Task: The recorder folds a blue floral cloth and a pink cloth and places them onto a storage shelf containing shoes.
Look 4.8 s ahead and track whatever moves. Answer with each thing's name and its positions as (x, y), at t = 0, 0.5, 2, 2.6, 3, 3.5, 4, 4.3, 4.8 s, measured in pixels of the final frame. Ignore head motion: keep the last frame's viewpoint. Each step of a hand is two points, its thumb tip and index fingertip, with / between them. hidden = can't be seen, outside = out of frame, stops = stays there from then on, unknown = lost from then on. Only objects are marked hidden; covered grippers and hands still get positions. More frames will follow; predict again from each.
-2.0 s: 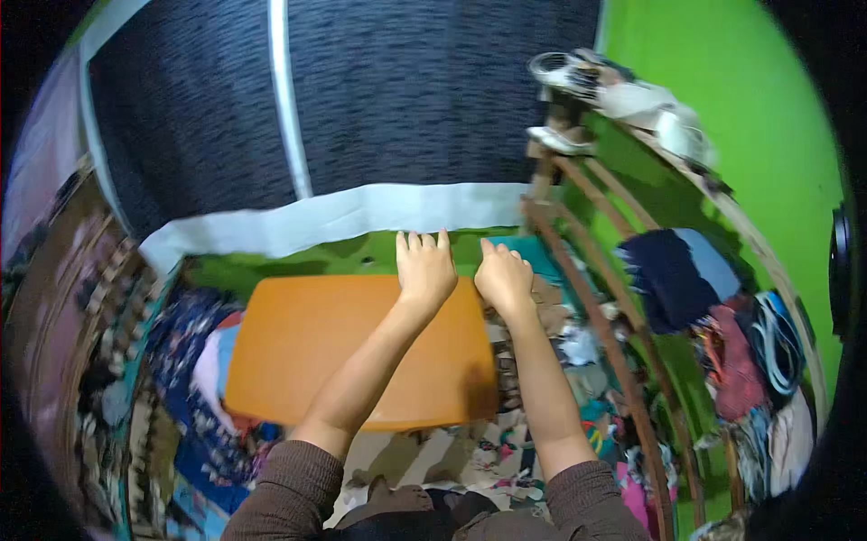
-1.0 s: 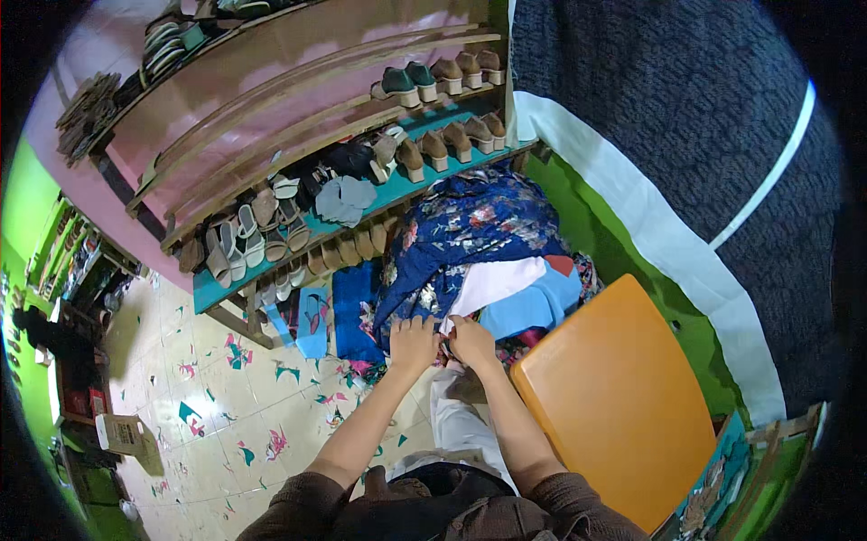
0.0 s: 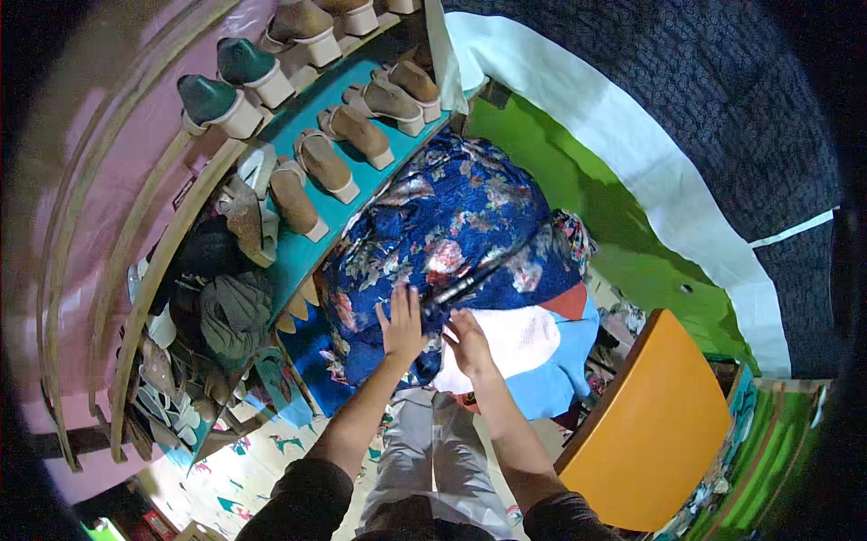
blue floral cloth: (436, 246) (427, 246) (440, 287) (452, 339) (470, 423) (477, 487) (550, 501) (576, 495) (571, 508)
left hand: (427, 331)/(412, 287) (371, 379)/(368, 360) (490, 473)/(497, 467) (455, 476)/(475, 463) (435, 535)/(441, 530) outside outside outside outside
right hand: (453, 315)/(454, 316) (421, 294)/(410, 297) (479, 426)/(486, 407) (509, 501)/(516, 493) (492, 538)/(495, 529) outside outside outside outside

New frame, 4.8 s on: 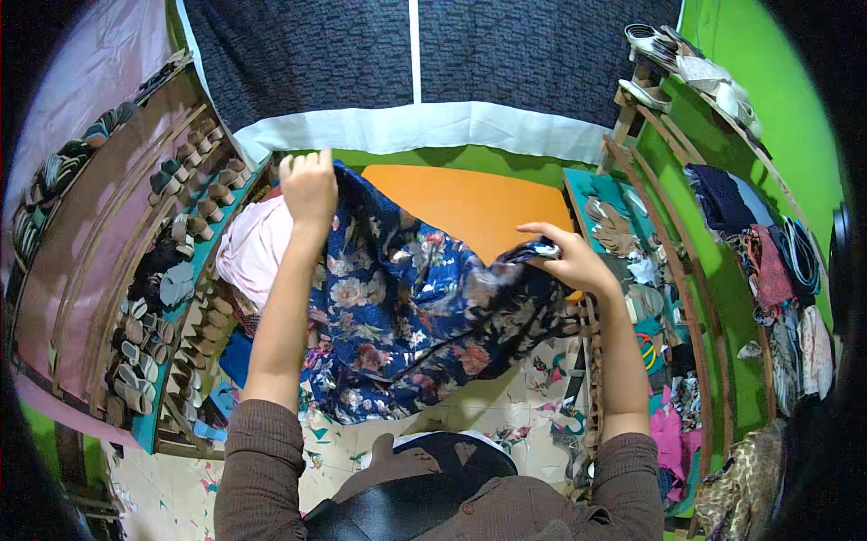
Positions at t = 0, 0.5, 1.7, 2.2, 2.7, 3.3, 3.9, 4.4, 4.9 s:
blue floral cloth: (413, 311) (408, 355) (455, 329) (442, 319) (470, 301) (473, 325) (392, 328) (381, 378) (403, 361)
left hand: (325, 169)/(324, 153) (433, 307)/(431, 275) (385, 242)/(385, 218) (425, 287)/(431, 261) (359, 233)/(358, 222) (367, 271)/(371, 257) (252, 252)/(255, 236) (257, 284)/(276, 262) (285, 258)/(282, 254)
right hand: (532, 261)/(522, 228) (464, 267)/(458, 251) (567, 283)/(567, 265) (492, 237)/(489, 229) (619, 229)/(617, 216) (631, 278)/(623, 269) (578, 272)/(588, 255) (606, 357)/(598, 346) (607, 336)/(611, 331)

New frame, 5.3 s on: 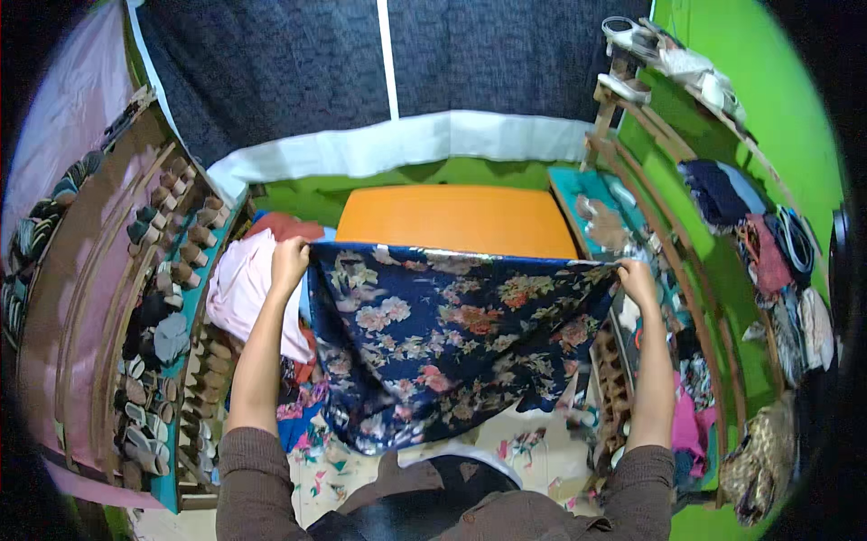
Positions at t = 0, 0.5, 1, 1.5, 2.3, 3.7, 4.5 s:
blue floral cloth: (447, 335) (450, 275) (447, 295) (433, 387) (417, 448) (478, 386) (422, 408)
left hand: (307, 246)/(305, 247) (291, 199)/(290, 195) (295, 245)/(280, 220) (280, 319)/(282, 312) (338, 279)/(334, 291) (297, 159)/(312, 131) (341, 226)/(347, 188)
right hand: (618, 269)/(616, 264) (596, 203)/(595, 207) (621, 200)/(626, 199) (637, 330)/(642, 323) (546, 298)/(530, 307) (638, 278)/(638, 250) (509, 401)/(511, 388)

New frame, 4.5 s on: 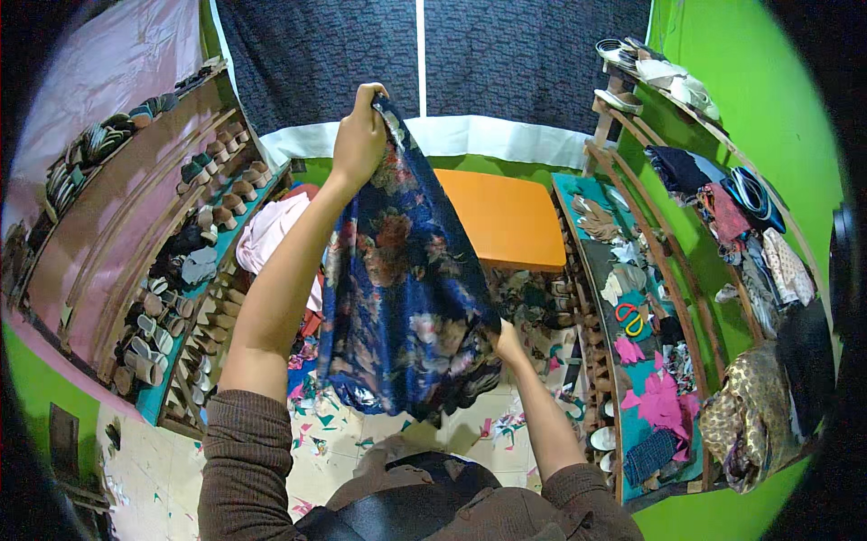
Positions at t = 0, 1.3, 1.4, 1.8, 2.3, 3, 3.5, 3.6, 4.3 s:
blue floral cloth: (404, 284) (459, 164) (458, 170) (458, 221) (452, 228) (456, 245) (453, 248) (454, 246) (454, 257)
left hand: (373, 107)/(379, 90) (371, 80)/(361, 73) (369, 93)/(359, 86) (440, 217)/(431, 202) (436, 226)/(430, 213) (385, 289)/(360, 275) (457, 318)/(437, 302) (460, 315)/(443, 298) (440, 321)/(434, 313)
right hand: (484, 325)/(488, 316) (541, 106)/(538, 98) (528, 115)/(527, 108) (475, 214)/(482, 201) (495, 226)/(500, 214) (513, 304)/(544, 307) (497, 266)/(498, 265) (497, 259)/(498, 256) (494, 310)/(498, 310)

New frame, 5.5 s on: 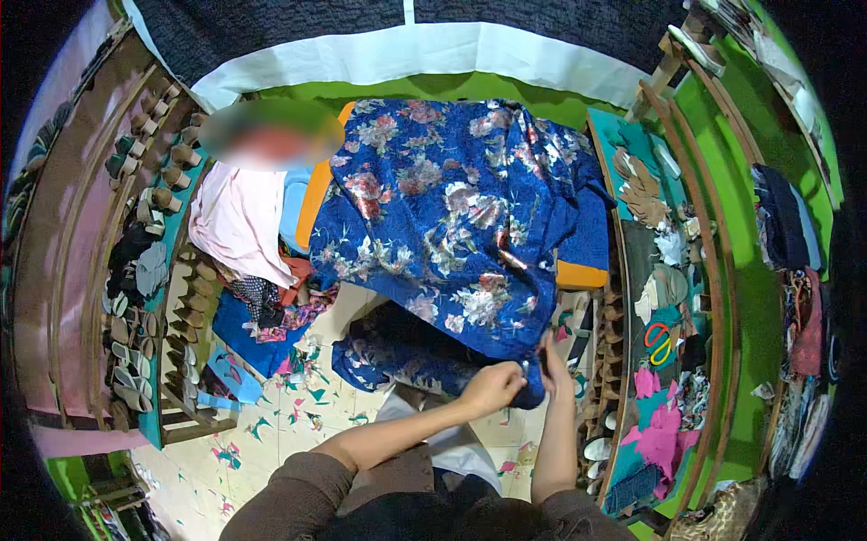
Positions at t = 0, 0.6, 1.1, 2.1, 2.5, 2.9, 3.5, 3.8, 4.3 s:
blue floral cloth: (454, 237) (449, 240) (445, 276) (455, 345) (466, 388) (459, 370) (461, 321) (461, 279) (465, 246)
left hand: (520, 379)/(511, 377) (426, 375)/(425, 347) (416, 448)/(414, 442) (426, 477)/(421, 470) (467, 505)/(466, 489) (464, 468)/(456, 446) (410, 428)/(410, 412) (465, 386)/(456, 361) (359, 318)/(366, 293)
right hand: (535, 335)/(521, 340) (489, 358)/(494, 336) (442, 428)/(438, 425) (511, 446)/(508, 432) (519, 473)/(523, 447) (528, 509)/(528, 482) (504, 428)/(533, 368) (496, 359)/(483, 343) (581, 267)/(579, 249)

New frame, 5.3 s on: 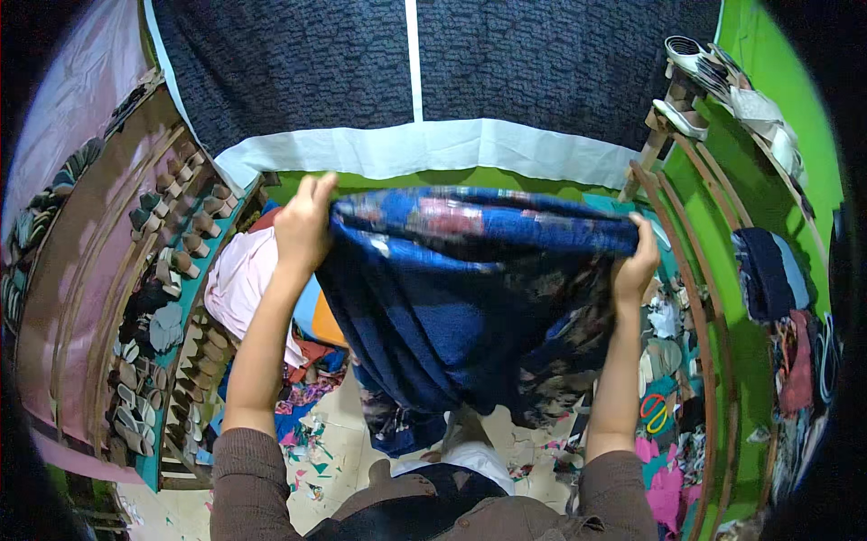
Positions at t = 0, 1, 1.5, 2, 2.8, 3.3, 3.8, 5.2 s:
blue floral cloth: (467, 304) (472, 263) (468, 224) (463, 278) (455, 310) (454, 307) (457, 308) (461, 327)
left hand: (326, 205)/(335, 181) (395, 269)/(385, 255) (336, 148)/(332, 140) (427, 285)/(415, 261) (369, 369)/(343, 347) (380, 382)/(355, 375) (444, 386)/(446, 387) (388, 318)/(402, 297)
right hand: (618, 230)/(626, 213) (540, 271)/(551, 261) (563, 161)/(567, 161) (513, 275)/(525, 255) (507, 384)/(512, 384) (483, 416)/(482, 405) (425, 430)/(441, 410) (444, 390)/(458, 384)

